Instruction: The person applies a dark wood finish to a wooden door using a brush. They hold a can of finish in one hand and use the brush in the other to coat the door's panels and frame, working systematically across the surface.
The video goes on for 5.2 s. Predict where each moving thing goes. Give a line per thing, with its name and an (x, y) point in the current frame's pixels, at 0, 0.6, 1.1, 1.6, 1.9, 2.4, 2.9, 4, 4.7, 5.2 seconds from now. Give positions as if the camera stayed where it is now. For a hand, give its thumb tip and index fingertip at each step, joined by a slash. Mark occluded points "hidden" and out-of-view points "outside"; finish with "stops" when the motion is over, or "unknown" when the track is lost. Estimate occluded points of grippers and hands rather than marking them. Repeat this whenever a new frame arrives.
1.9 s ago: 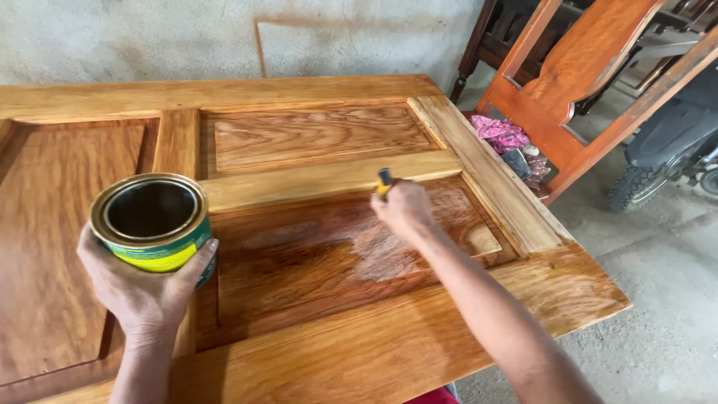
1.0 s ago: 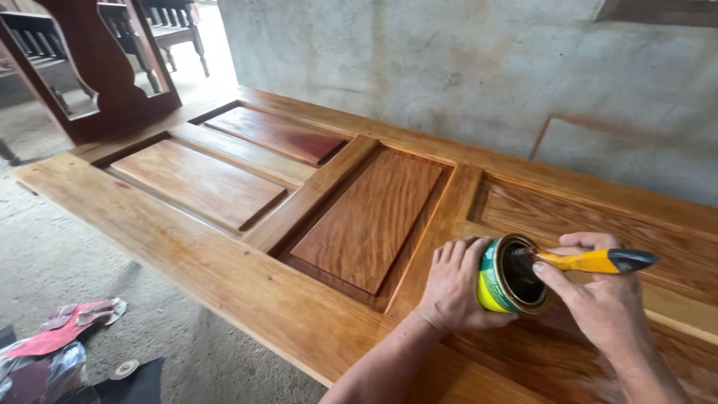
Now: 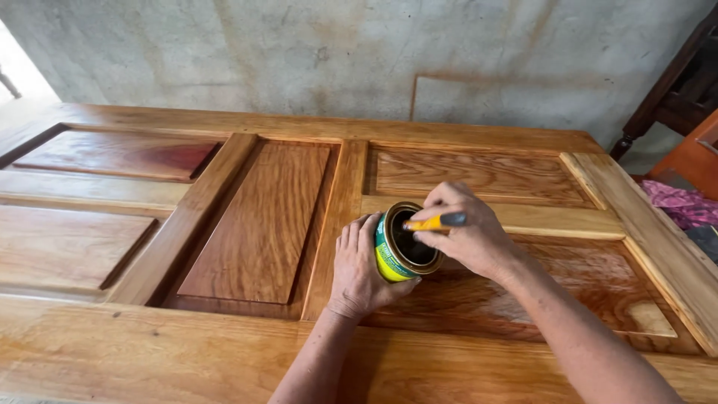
green and yellow can of wood finish: (406, 241) (408, 245) (417, 243) (377, 225) (330, 214) (332, 212) (335, 215) (333, 219) (332, 215) (328, 220)
yellow-handled paintbrush: (426, 224) (433, 203) (483, 204) (570, 219) (578, 235) (521, 250) outside (714, 203) (593, 201) outside
left hand: (416, 276)/(380, 211) (419, 276)/(380, 214) (425, 275)/(388, 212) (406, 261)/(346, 205) (370, 232)/(298, 202) (372, 226)/(301, 205) (371, 233)/(307, 209) (364, 234)/(310, 213) (366, 233)/(307, 208) (363, 236)/(303, 212)
right hand: (416, 236)/(415, 224) (419, 226)/(433, 224) (463, 219)/(474, 221) (548, 222)/(549, 220) (558, 239)/(563, 236) (504, 252)/(513, 257) (717, 246)/outside (685, 218)/(711, 223) (579, 217)/(591, 216) (705, 207)/outside

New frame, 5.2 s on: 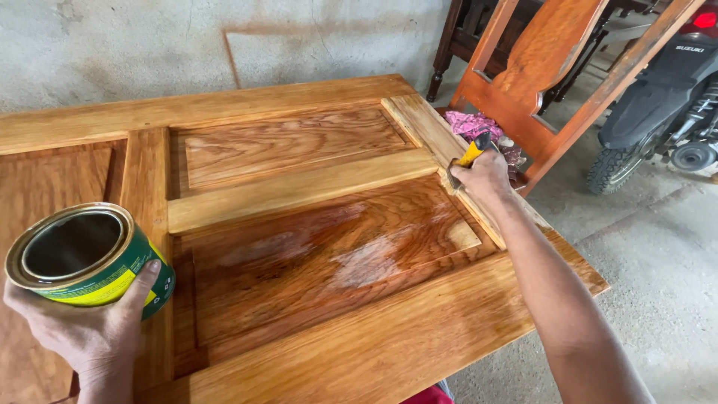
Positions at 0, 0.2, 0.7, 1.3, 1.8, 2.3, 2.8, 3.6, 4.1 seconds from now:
green and yellow can of wood finish: (88, 261) (86, 257) (83, 251) (81, 253) (75, 253) (76, 259) (86, 257) (86, 255) (87, 261)
yellow-handled paintbrush: (467, 159) (446, 172) (428, 194) (384, 221) (452, 222) (409, 244) (365, 261) (338, 241) (411, 189)
left hand: (151, 268)/(35, 262) (149, 265)/(42, 266) (142, 271)/(63, 261) (142, 271)/(31, 266) (149, 266)/(15, 261) (151, 266)/(14, 267) (158, 265)/(22, 263) stops
right hand: (451, 170)/(460, 174) (438, 185)/(453, 182) (418, 205)/(431, 204) (372, 232)/(375, 229) (434, 230)/(447, 219) (392, 255)/(397, 252) (348, 271)/(357, 265) (316, 252)/(329, 254) (391, 198)/(403, 194)

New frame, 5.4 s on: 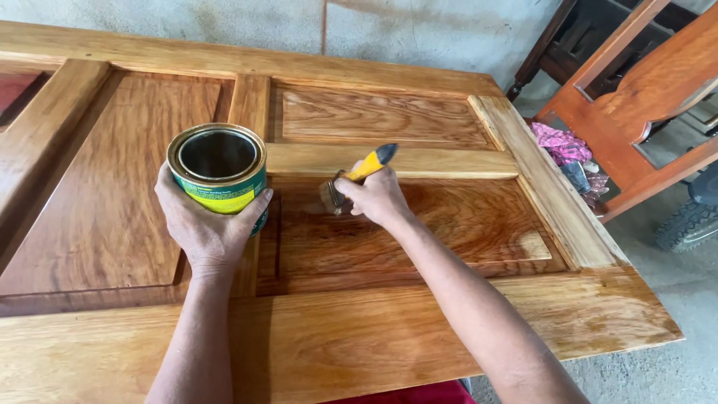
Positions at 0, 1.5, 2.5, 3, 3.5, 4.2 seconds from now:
green and yellow can of wood finish: (220, 172) (207, 173) (208, 176) (186, 176) (194, 181) (184, 176)
yellow-handled paintbrush: (356, 175) (347, 196) (357, 225) (310, 224) (314, 177) (282, 196)
left hand: (266, 191)/(173, 155) (256, 185)/(156, 162) (256, 192)/(160, 167) (239, 191)/(132, 173) (244, 197)/(143, 177) (236, 194)/(128, 176)
right hand: (339, 184)/(347, 185) (334, 206)/(341, 204) (341, 230)/(350, 236) (290, 239)/(301, 241) (293, 179)/(297, 183) (279, 202)/(281, 195)

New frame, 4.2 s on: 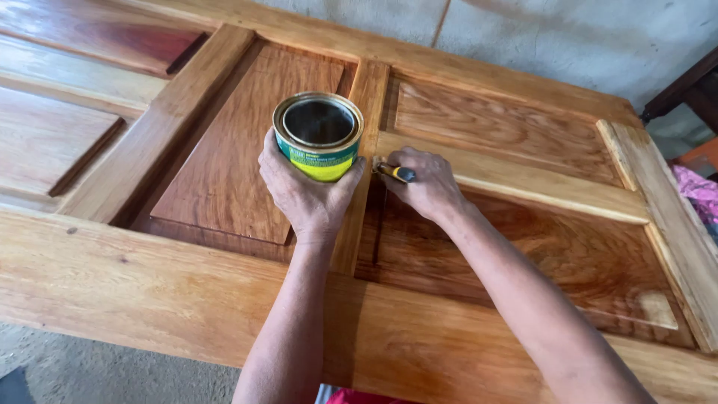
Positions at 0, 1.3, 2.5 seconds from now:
green and yellow can of wood finish: (319, 136) (351, 127) (370, 147)
yellow-handled paintbrush: (390, 171) (448, 239) (528, 289)
left hand: (358, 162)/(275, 127) (386, 171)/(314, 118) (391, 175)/(359, 133)
right hand: (386, 175)/(390, 169) (428, 248)/(434, 254) (514, 299)/(518, 292)

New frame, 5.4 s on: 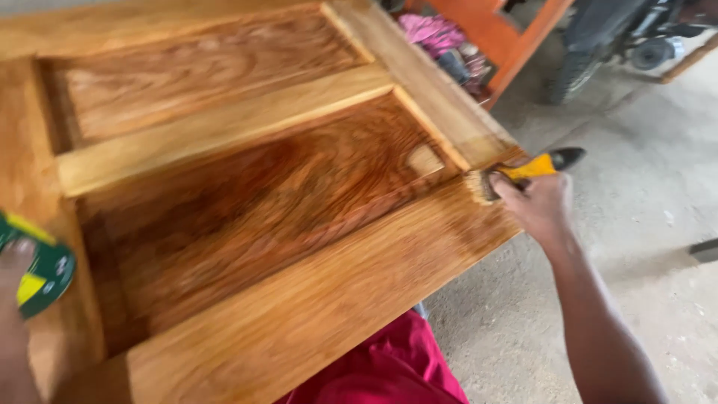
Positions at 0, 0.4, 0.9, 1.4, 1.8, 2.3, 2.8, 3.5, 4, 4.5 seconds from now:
green and yellow can of wood finish: (31, 267) outside outside outside outside outside outside outside outside outside
yellow-handled paintbrush: (522, 173) (357, 298) (467, 165) (284, 220) (393, 178) (274, 347) (441, 204) (361, 85) (206, 86) (259, 51)
left hand: (21, 251)/(21, 244) (7, 248)/outside outside outside outside (7, 282)/outside outside outside unknown
right hand: (486, 181)/(490, 178) (327, 306)/(338, 304) (453, 173)/(456, 161) (264, 247)/(265, 243) (372, 197)/(384, 200) (244, 376)/(257, 365) (413, 220)/(425, 210) (337, 101)/(349, 106) (181, 90)/(192, 94) (239, 51)/(249, 50)

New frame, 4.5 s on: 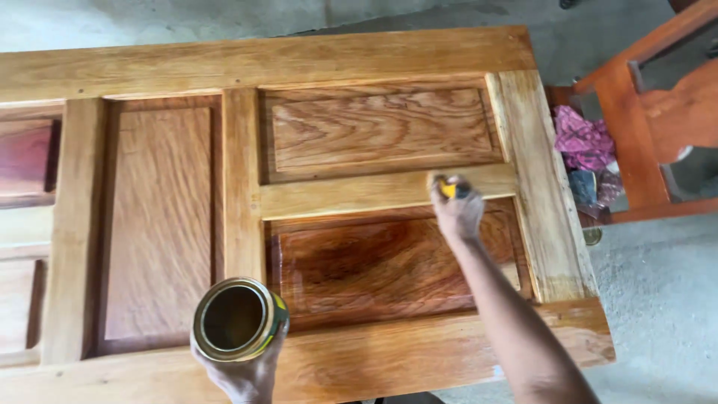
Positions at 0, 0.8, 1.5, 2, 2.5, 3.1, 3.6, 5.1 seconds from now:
green and yellow can of wood finish: (240, 321) (216, 303) (151, 231) (150, 224) stops
yellow-handled paintbrush: (448, 187) (303, 204) (347, 182) (329, 121) (314, 119) (316, 124) (322, 140) (275, 151)
left hand: (287, 375)/(211, 375) (267, 306)/(183, 304) (205, 234)/(119, 244) (219, 254)/(154, 273) (229, 255)/(174, 284) (235, 252)/(179, 277) (235, 251)/(178, 279) (233, 251)/(176, 267)
right hand: (435, 181)/(441, 183) (289, 202)/(294, 204) (326, 182)/(331, 187) (313, 120)/(321, 122) (298, 119)/(306, 120) (301, 124)/(308, 126) (310, 139)/(316, 144) (271, 164)/(280, 162)

